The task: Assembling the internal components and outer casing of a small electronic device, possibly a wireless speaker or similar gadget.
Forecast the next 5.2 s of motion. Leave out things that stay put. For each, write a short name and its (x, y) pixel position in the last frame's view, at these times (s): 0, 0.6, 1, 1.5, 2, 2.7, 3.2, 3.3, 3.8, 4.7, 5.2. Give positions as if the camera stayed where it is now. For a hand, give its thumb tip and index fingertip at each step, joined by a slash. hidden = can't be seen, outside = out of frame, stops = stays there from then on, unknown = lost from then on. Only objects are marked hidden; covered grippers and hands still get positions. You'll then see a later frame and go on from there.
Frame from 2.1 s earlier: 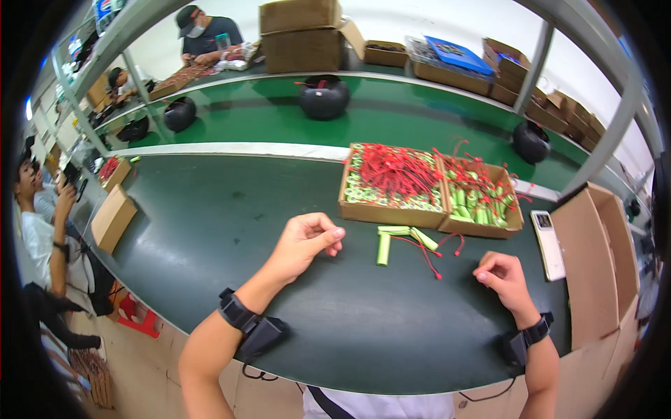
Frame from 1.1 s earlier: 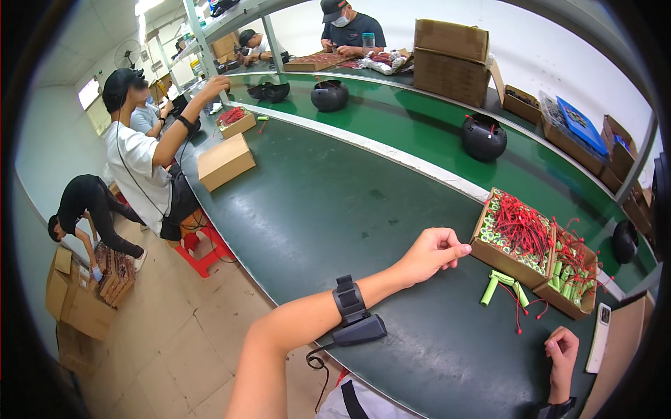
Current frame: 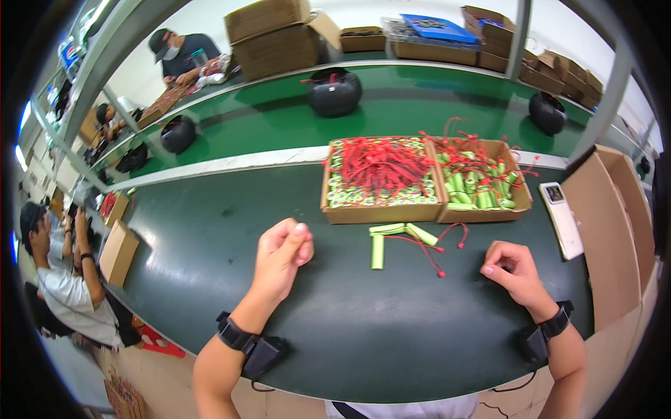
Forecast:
left hand: (301, 222)/(303, 241) (285, 224)/(286, 242) (279, 222)/(283, 242) (268, 220)/(276, 236) (274, 226)/(282, 227) (309, 233)/(306, 244) (316, 228)/(318, 240) (314, 227)/(312, 243) (311, 224)/(312, 234) (308, 227)/(297, 252) (314, 233)/(304, 255)
right hand: (483, 269)/(489, 273) (470, 269)/(472, 273) (467, 271)/(471, 274) (456, 265)/(463, 269) (459, 265)/(466, 269) (480, 270)/(486, 273) unknown

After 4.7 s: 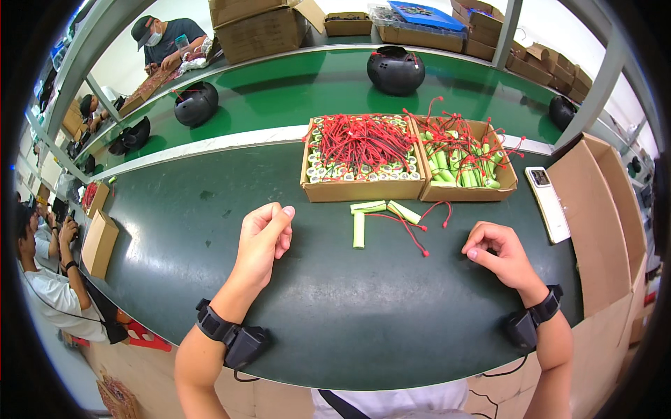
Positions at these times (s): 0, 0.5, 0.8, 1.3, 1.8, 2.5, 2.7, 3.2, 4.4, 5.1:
green battery with red lead: (359, 230) (359, 230) (359, 230) (369, 237) (373, 243) (372, 256) (373, 260) (370, 262) (378, 261) (362, 227)
green battery with red and black lead: (368, 206) (368, 206) (368, 206) (369, 213) (377, 225) (370, 247) (370, 250) (367, 252) (377, 250) (363, 218)
green battery with curved red lead: (404, 212) (404, 212) (404, 212) (404, 212) (404, 212) (404, 212) (404, 212) (408, 212) (376, 240) (362, 209)
left hand: (291, 205)/(279, 231) (298, 211)/(287, 234) (296, 210)/(288, 231) (294, 211)/(286, 232) (325, 246)/(319, 215) (368, 271)/(379, 241) (371, 271)/(379, 244) (370, 274)/(379, 246) (379, 267)/(388, 230) (365, 234)/(356, 202)
right hand: (468, 252)/(468, 253) (467, 262)/(461, 252) (444, 279)/(430, 251) (444, 247)/(448, 241) (445, 262)/(440, 261) (449, 268)/(443, 268) (453, 261)/(447, 258) (456, 240)/(459, 229) (454, 249)/(445, 238) (459, 246)/(450, 235)

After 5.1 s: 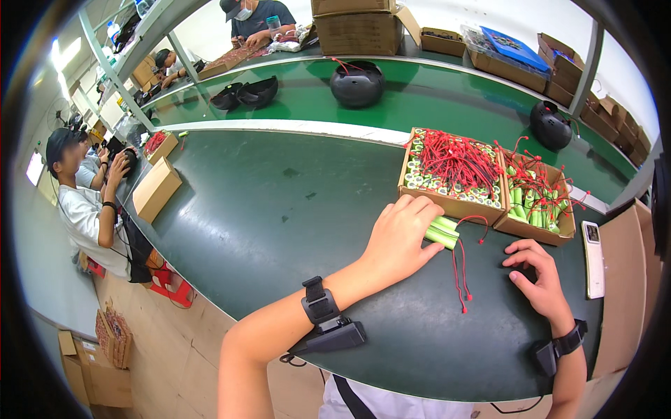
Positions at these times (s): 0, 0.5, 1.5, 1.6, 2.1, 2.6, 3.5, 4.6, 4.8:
empty black half shell: (258, 92) (258, 92) (258, 92) (258, 92) (258, 92) (258, 92) (272, 112) (152, 197) (170, 196)
black half shell with wires: (226, 98) (226, 98) (226, 98) (226, 98) (226, 98) (226, 98) (226, 98) (266, 95) (273, 91)
left hand: (439, 246)/(440, 215) (441, 268)/(432, 256) (434, 258)/(433, 253) (439, 254)/(436, 251) (345, 173)/(346, 183) (336, 159)/(330, 174) (295, 153)/(312, 151) (240, 151)/(297, 164) (248, 148)/(307, 167)
right hand: (515, 277)/(510, 266) (512, 278)/(509, 268) (505, 281)/(502, 272) (509, 280)/(506, 270) (482, 226)/(462, 220) (317, 100)/(308, 99) (327, 101)/(325, 96) (283, 115)/(280, 107) (283, 116)/(279, 107)

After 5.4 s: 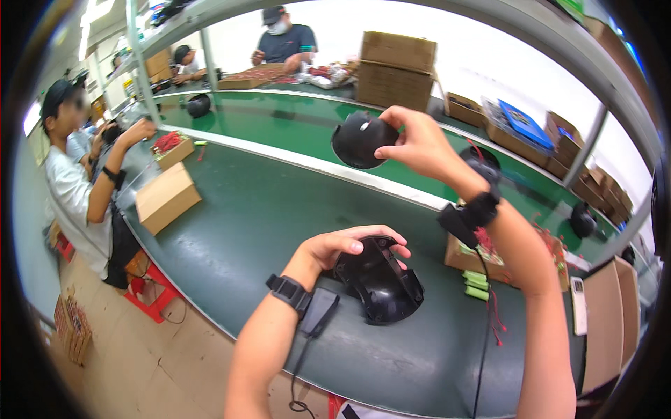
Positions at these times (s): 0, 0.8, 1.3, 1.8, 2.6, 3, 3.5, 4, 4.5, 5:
empty black half shell: (380, 280) (468, 233) (475, 229) (516, 249) stops
black half shell with wires: (364, 141) (512, 350) (528, 349) (535, 355) (544, 353) (547, 351) (548, 347) (546, 349) (539, 352) (534, 354)
left hand: (362, 247)/(406, 243) (360, 187)/(353, 173) (365, 195)/(355, 180) unknown
right hand: (382, 155)/(385, 128) (508, 382)/(522, 362) (516, 381)/(523, 373) (528, 381)/(536, 361) (554, 370)/(551, 366) (544, 368)/(546, 361) (539, 370)/(549, 356) (557, 351)/(573, 325) (548, 372)/(550, 360) (556, 350)/(567, 322)

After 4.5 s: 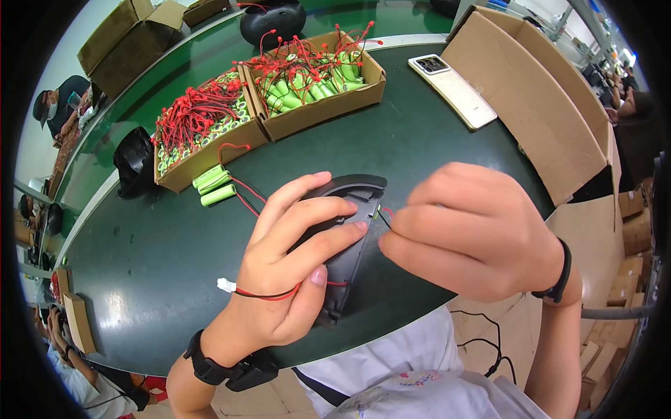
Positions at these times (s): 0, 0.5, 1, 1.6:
right hand: (419, 259)/(397, 240) (378, 230)/(333, 168) (379, 213)/(345, 176) (386, 223)/(353, 178)

